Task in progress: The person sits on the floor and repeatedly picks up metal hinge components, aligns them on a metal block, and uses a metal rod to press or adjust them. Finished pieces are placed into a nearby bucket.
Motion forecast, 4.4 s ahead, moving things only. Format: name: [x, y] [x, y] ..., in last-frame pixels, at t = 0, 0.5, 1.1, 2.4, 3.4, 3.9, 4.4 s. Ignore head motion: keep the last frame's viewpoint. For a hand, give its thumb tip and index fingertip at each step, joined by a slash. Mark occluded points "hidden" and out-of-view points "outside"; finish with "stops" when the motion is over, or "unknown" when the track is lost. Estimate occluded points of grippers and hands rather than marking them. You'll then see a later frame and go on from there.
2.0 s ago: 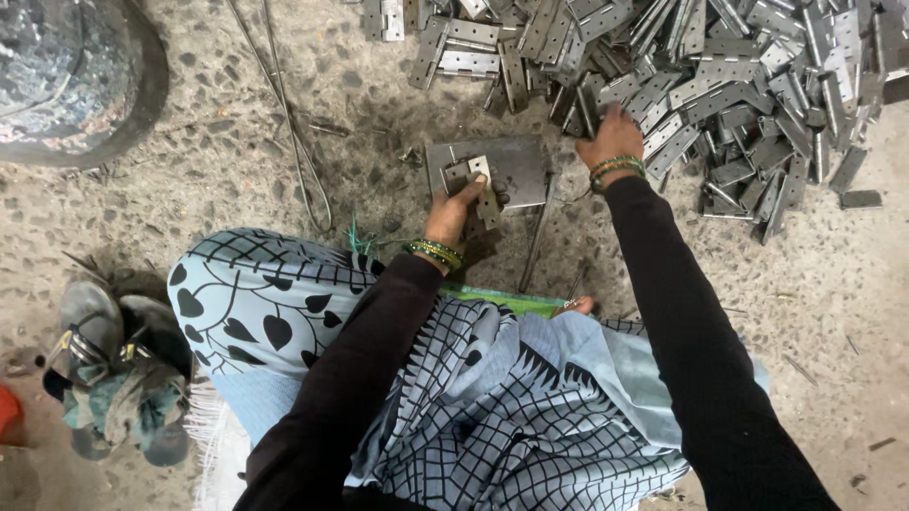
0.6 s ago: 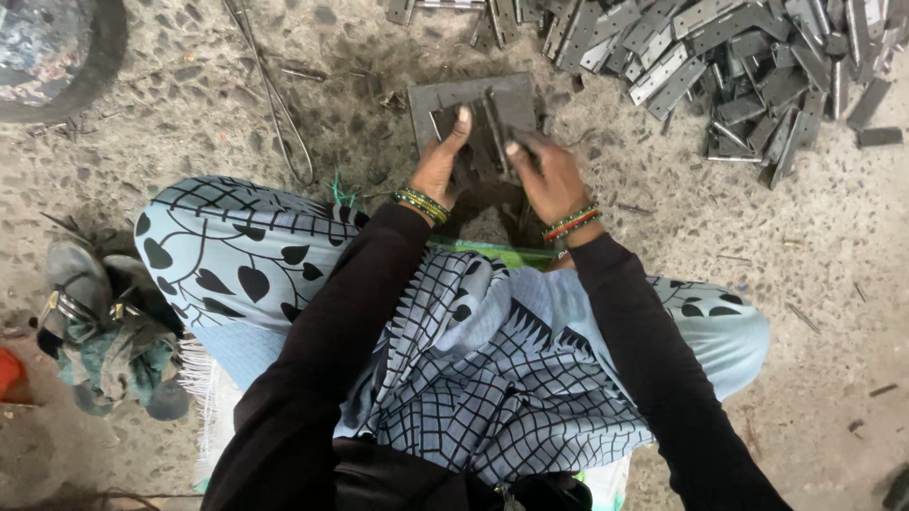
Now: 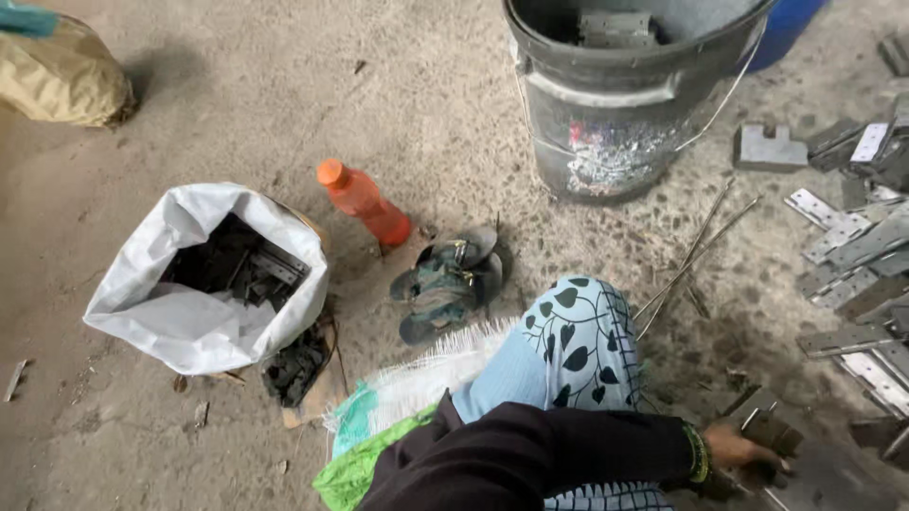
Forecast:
bunch of metal hinges: [753, 426] [743, 417] [759, 428] [781, 415] [774, 434] [780, 446] [780, 438]
brownish steel hinge: hidden hidden hidden outside outside [832, 496] [840, 489]
left hand: [791, 450]/[788, 458] [784, 455]/[764, 455] [790, 460]/[769, 447] [811, 438]/[806, 428] [817, 458]/[774, 424] [820, 476]/[756, 416] [825, 467]/[759, 423]
right hand: [808, 376]/[826, 411] outside outside outside outside outside outside

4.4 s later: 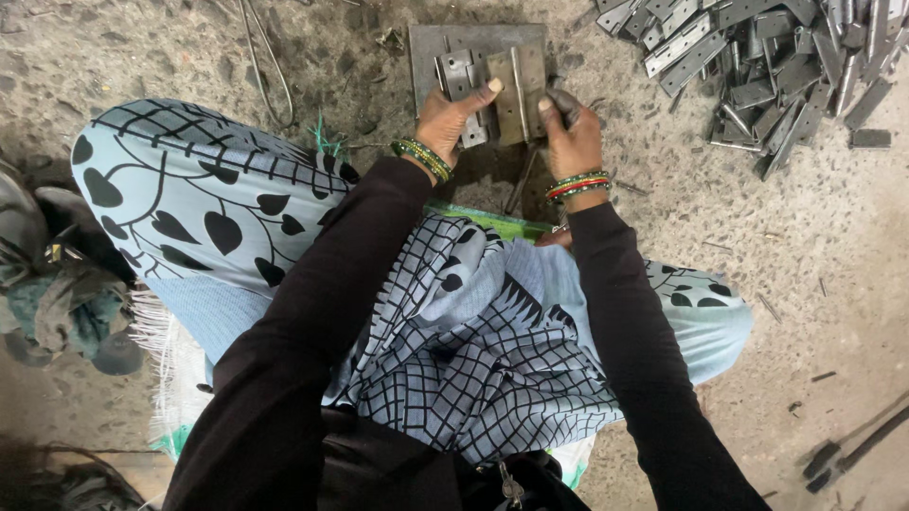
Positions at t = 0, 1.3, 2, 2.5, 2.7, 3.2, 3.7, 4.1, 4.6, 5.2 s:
shiny steel hinge: hidden [611, 74] [653, 29] [527, 99] [527, 99] [527, 73] hidden hidden hidden hidden
steel hinge: hidden hidden hidden hidden hidden hidden [677, 1] [668, 18] [516, 105] hidden
left hand: [497, 90]/[446, 89] [484, 87]/[477, 81] [488, 91]/[476, 88] [492, 89]/[445, 93] [492, 93]/[445, 95] [487, 82]/[466, 85] [483, 77]/[478, 73] [489, 76]/[486, 74] [481, 78]/[466, 80] [472, 65]/[476, 63]
right hand: [541, 100]/[541, 92] [611, 109]/[643, 82] [636, 85]/[637, 60] [553, 110]/[553, 113] [547, 113]/[551, 105] [551, 95]/[546, 81] [658, 10]/outside [645, 50]/[688, 44] [498, 152]/[503, 116] [606, 14]/[650, 7]

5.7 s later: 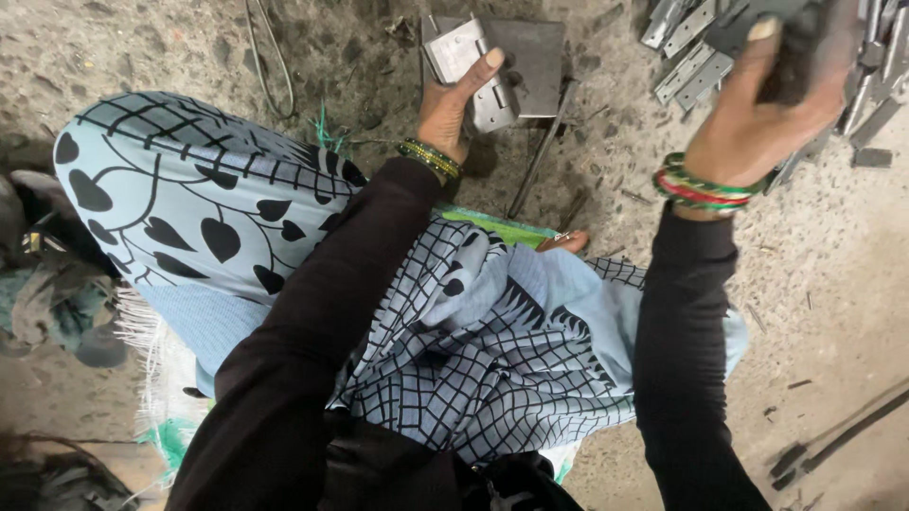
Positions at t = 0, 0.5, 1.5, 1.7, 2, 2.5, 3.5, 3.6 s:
bunch of metal hinges: [470, 74] [473, 73] [478, 71] [489, 71] [513, 73] [512, 69] [517, 71] [513, 62]
metal rod: [543, 148] [543, 148] [543, 148] [543, 148] [543, 161] [713, 115] [620, 99] [585, 112]
dark steel hinge: [774, 35] [565, 114] [510, 127] hidden hidden hidden hidden hidden
left hand: [494, 68]/[488, 51] [491, 67]/[483, 49] [507, 90]/[495, 72] [523, 95]/[503, 57] [533, 107]/[514, 36] [526, 103]/[518, 44] [531, 98]/[521, 37] [531, 100]/[525, 44]
right hand: [744, 53]/[788, 38] [545, 135]/[560, 94] [493, 157]/[494, 137] [541, 130]/[551, 129] [531, 171]/[558, 166] [702, 127]/[684, 101] [603, 141]/[633, 91] [587, 141]/[617, 89]

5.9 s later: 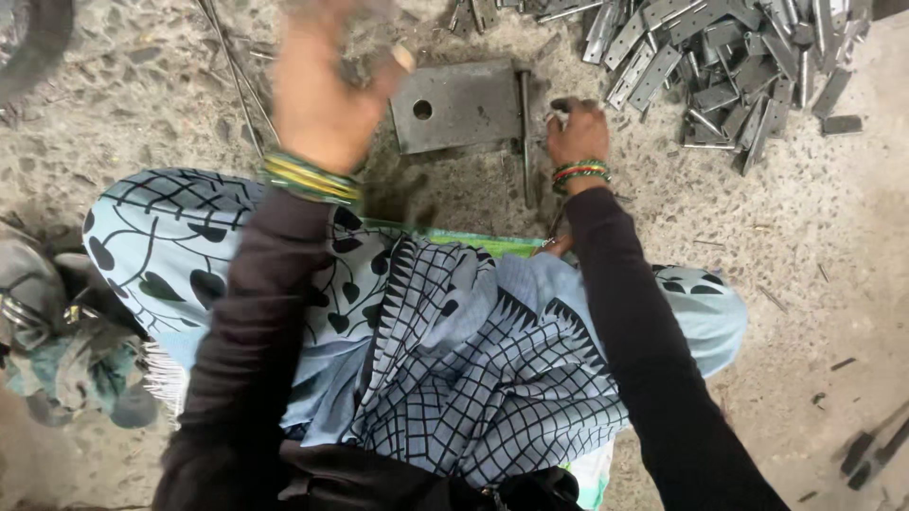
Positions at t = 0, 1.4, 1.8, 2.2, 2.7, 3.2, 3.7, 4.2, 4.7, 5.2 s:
folded steel hinge: hidden [435, 141] [68, 83] outside hidden hidden hidden hidden hidden hidden
small bunch of metal hinges: hidden hidden hidden hidden [539, 95] [493, 135] [425, 170] [426, 163] [418, 165] [416, 164]
grey steel hinge: hidden hidden hidden hidden hidden hidden hidden hidden [476, 109] [449, 142]
right hand: [555, 115]/[563, 102] [612, 88]/[644, 82] unknown

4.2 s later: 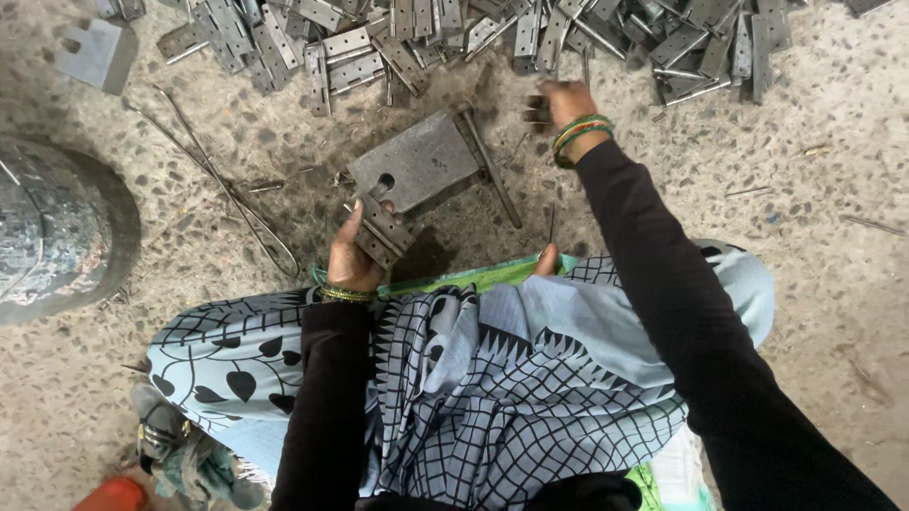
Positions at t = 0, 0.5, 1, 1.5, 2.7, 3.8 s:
grey steel hinge: hidden [425, 168] [408, 204] hidden hidden hidden
left hand: [354, 206]/[378, 195] [376, 212]/[385, 208] [382, 215]/[382, 205] [365, 207]/[383, 206] [393, 215]/[390, 201] [388, 215]/[397, 207]
right hand: [540, 82]/[536, 93] [439, 186]/[444, 181] [426, 191]/[432, 193] [510, 73]/[537, 41] [449, 210]/[442, 190] unknown

